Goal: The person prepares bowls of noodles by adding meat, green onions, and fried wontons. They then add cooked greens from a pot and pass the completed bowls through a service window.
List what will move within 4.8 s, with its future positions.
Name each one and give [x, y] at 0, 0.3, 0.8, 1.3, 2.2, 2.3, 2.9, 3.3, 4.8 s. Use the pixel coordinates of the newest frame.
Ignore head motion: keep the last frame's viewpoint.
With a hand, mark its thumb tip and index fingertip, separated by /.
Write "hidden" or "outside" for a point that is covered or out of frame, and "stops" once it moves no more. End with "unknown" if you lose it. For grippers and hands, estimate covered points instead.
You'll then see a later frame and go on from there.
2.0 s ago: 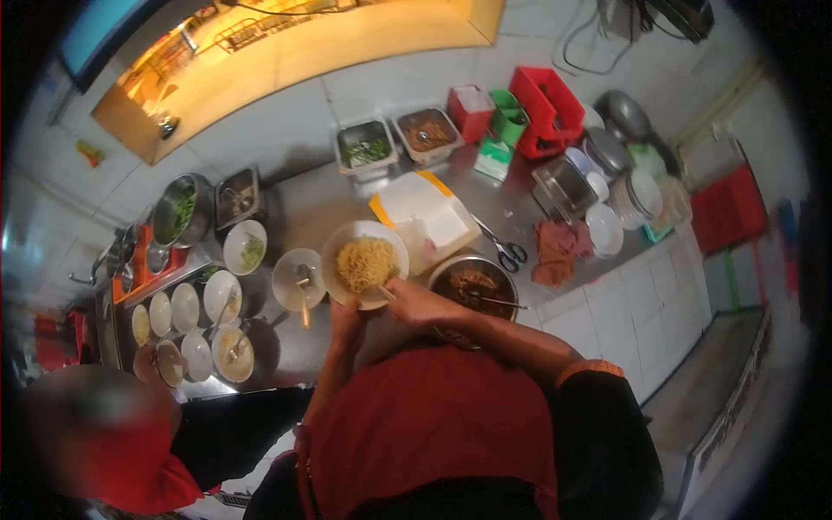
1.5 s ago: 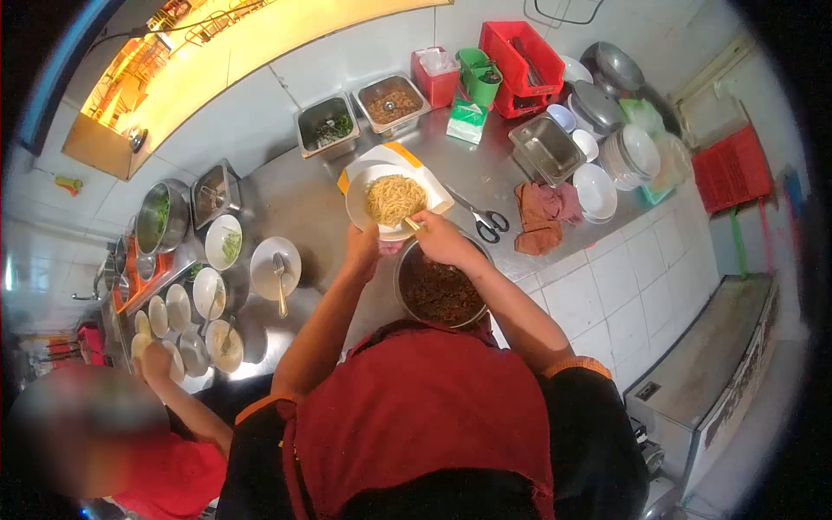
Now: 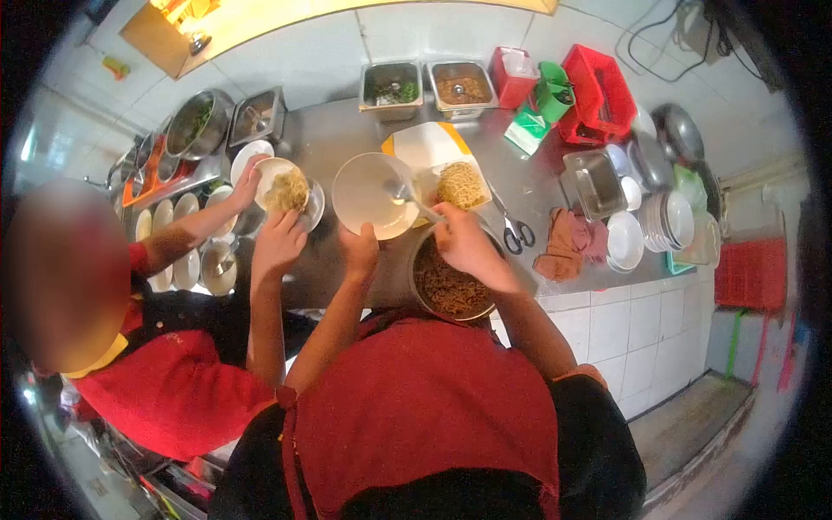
large white bowl: [376, 196] [386, 204] [420, 175] [412, 183] [364, 212] [362, 208] stops
metal spoon and fork pair: [413, 199] [412, 208] [491, 187] [462, 183] [369, 226] [365, 222] [358, 214] stops
round steel bowl of minced meat: [456, 273] [456, 273] [456, 273] [456, 273] [456, 273] [456, 273] [463, 270] [477, 258] [467, 257]
metal meat spoon: [468, 282] [468, 282] [468, 282] [468, 282] [468, 282] [468, 282] [490, 271] [490, 271] [467, 183]
left hand: [369, 219]/[364, 203] [375, 225]/[362, 210] [408, 192]/[392, 180] [403, 198]/[388, 185] [355, 232]/[359, 224] [355, 229]/[358, 220] [415, 285]/[415, 283] [438, 277]/[437, 272] [436, 288]/[434, 281]
right hand: [443, 218]/[440, 210] [431, 243]/[432, 224] [490, 227]/[500, 207] [472, 222]/[477, 200] [374, 246]/[379, 232] [368, 247]/[373, 236] [484, 284]/[487, 278] [487, 276]/[487, 277] [484, 187]/[472, 182]

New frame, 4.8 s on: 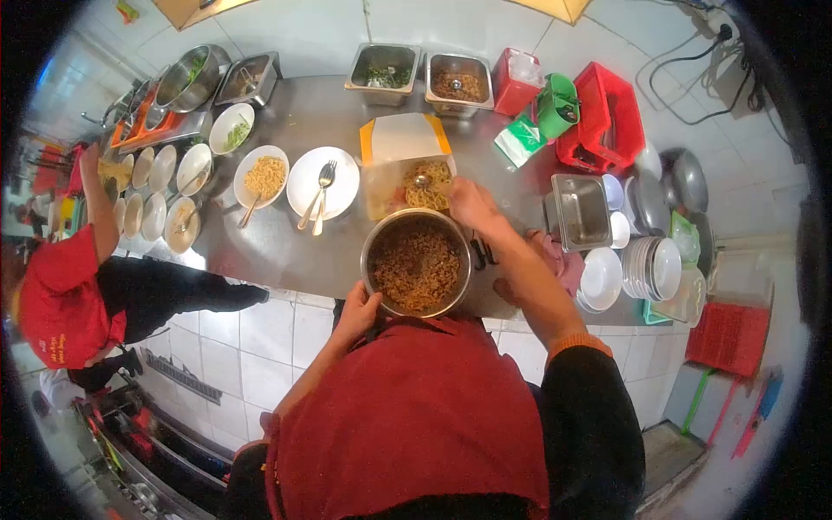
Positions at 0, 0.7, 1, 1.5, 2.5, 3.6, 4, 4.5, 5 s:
round steel bowl of minced meat: [416, 263] [415, 264] [418, 261] [417, 262] [394, 276] [298, 86] stops
metal meat spoon: [432, 183] [454, 187] [413, 279] [427, 277] [441, 175] [318, 89] stops
metal green onion spoon: hidden hidden hidden hidden hidden [394, 80] [394, 79] [397, 110] [428, 144]
left hand: [380, 288]/[381, 280] [379, 288]/[380, 278] [383, 286]/[384, 274] [383, 285]/[385, 276] [350, 297]/[358, 292] [280, 107]/[283, 105] [363, 80]/[365, 85] [342, 93]/[341, 102] [354, 83]/[359, 84]
right hand: [455, 191]/[444, 183] [477, 208]/[466, 199] [432, 291]/[432, 288] [449, 276]/[442, 276] [461, 202]/[454, 183] [388, 72]/[394, 68] [395, 60]/[396, 62] [398, 90]/[395, 96] [447, 142]/[438, 143]

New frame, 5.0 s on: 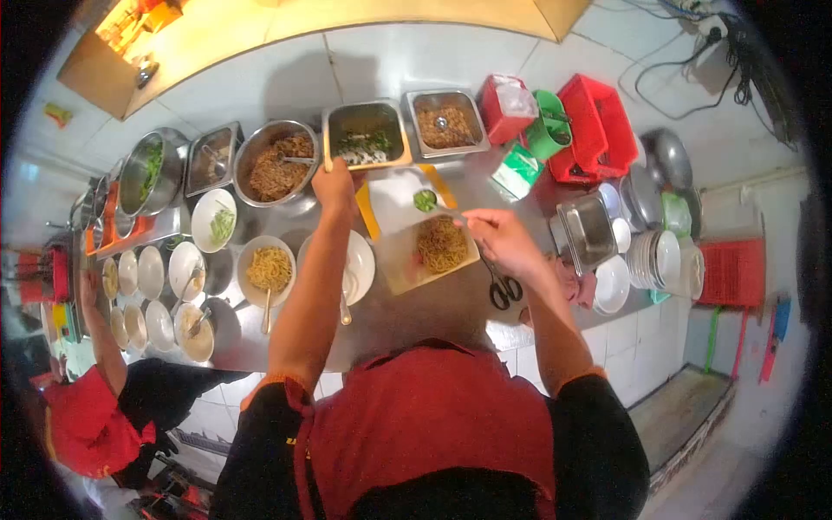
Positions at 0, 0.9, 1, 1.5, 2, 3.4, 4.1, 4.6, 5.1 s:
metal green onion spoon: [435, 205] [367, 118] stops
small metal topping spoon: [441, 122] [440, 122] [441, 123] [450, 137] [458, 231] hidden hidden hidden hidden
metal tongs: hidden hidden hidden hidden hidden hidden [740, 291] [712, 259] [713, 252]
left hand: [343, 156]/[347, 155] [427, 282]/[416, 280] [422, 292]/[408, 293] [404, 258]/[387, 246] [399, 246]/[386, 237] [638, 271]/[633, 261] [724, 294]/[729, 283] [712, 245]/[714, 226] [670, 237]/[660, 226]
right hand: [469, 220]/[457, 218] [449, 116]/[451, 115] [453, 127]/[457, 126] [469, 137]/[463, 143] [485, 239]/[478, 237] [691, 301]/[689, 298] [740, 295]/[742, 288] [717, 262]/[716, 255] [700, 250]/[700, 250]

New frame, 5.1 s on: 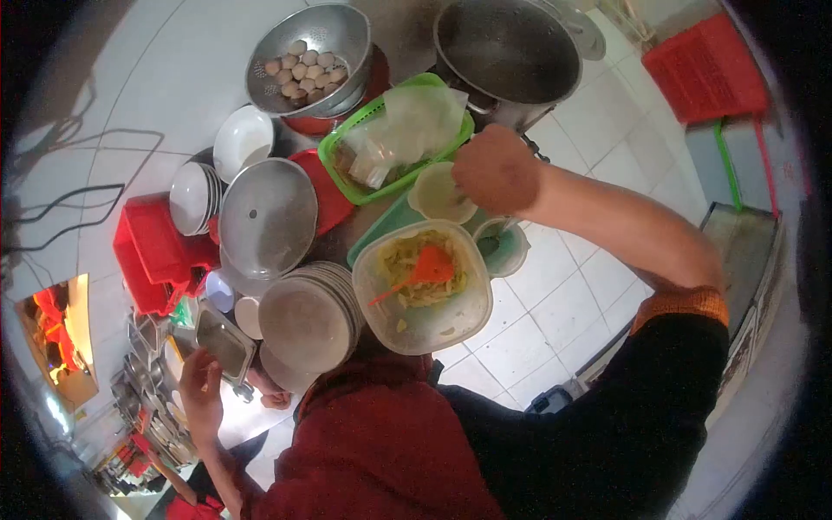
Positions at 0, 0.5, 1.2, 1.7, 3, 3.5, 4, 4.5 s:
metal tongs: [496, 182] [482, 165] [196, 394] [176, 372] [482, 182] [153, 417] [188, 394] [187, 387]
round meatball: hidden hidden hidden hidden hidden [150, 415] [186, 395] hidden
left hand: [213, 360]/[205, 346] [185, 414]/[190, 408] [203, 417]/[205, 417] [203, 425]/[205, 421] [264, 459]/[258, 458] [189, 420]/[187, 423] [180, 400]/[182, 400] [190, 389]/[188, 387]
right hand: [476, 180]/[482, 178] [507, 170]/[503, 137] [197, 395]/[195, 385] [197, 411]/[181, 364] [517, 183]/[517, 159] [156, 421]/[144, 412] [191, 397]/[188, 388] [191, 400]/[193, 388]

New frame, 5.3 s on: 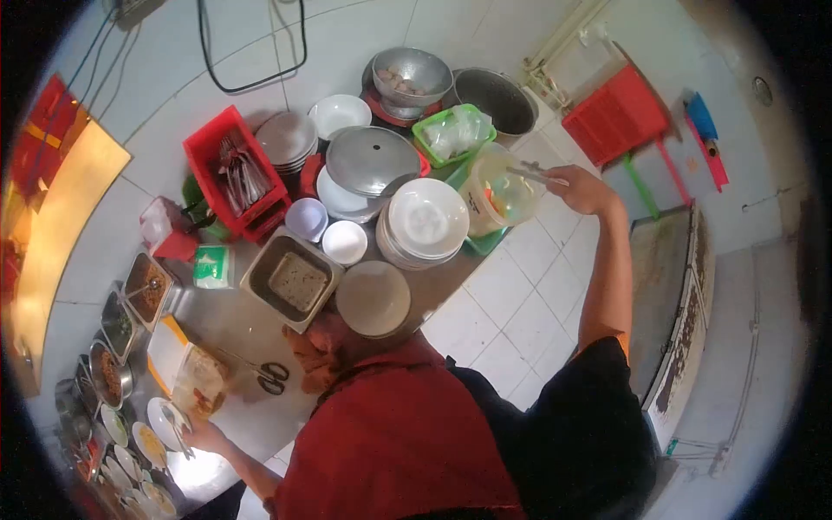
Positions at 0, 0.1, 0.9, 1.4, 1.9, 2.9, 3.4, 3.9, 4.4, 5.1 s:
portion of yellow noodles: hidden hidden [207, 372] [150, 379] hidden hidden hidden hidden hidden hidden
yellow and white takeaway box: [186, 368] [186, 368] [185, 369] [125, 379] [34, 285] [33, 305] stops
metal tongs: [536, 174] [510, 186] hidden hidden hidden hidden hidden hidden hidden hidden
clear plastic liner sheet: [202, 374] [202, 374] [208, 370] [151, 377] [34, 274] hidden hidden hidden hidden hidden
left hand: [190, 410]/[182, 418] [199, 423]/[198, 430] [187, 411]/[192, 411] [128, 423]/[133, 428] [32, 311]/[37, 312] [82, 406]/[77, 389] unknown
right hand: [548, 178]/[544, 166] [532, 187]/[527, 179] [203, 359]/[210, 353] [143, 367]/[149, 365] [45, 252]/[52, 248] [162, 402]/[160, 388] [224, 444]/[220, 434] [234, 421]/[235, 411] [267, 442]/[281, 431] [189, 430]/[188, 411]

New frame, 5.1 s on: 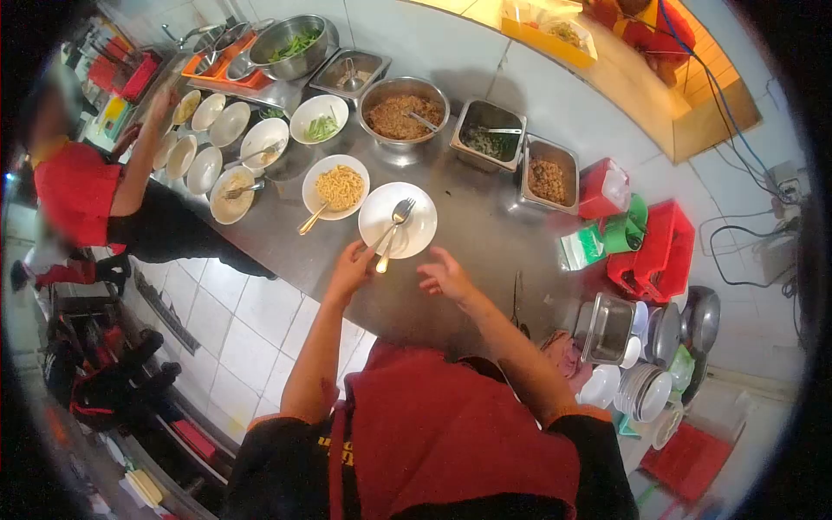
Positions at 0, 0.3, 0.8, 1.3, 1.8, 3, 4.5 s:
left hand: [371, 245]/[368, 241] [385, 272]/[381, 269] [401, 333]/[385, 283] [398, 334]/[382, 286] [398, 334]/[382, 286] [387, 329]/[378, 289] [382, 264]/[382, 259]
right hand: [425, 263]/[432, 248] [463, 341]/[457, 332] [451, 374]/[448, 367] [483, 359]/[490, 351] [480, 360]/[488, 355] [473, 349]/[479, 345] [392, 273]/[385, 274]

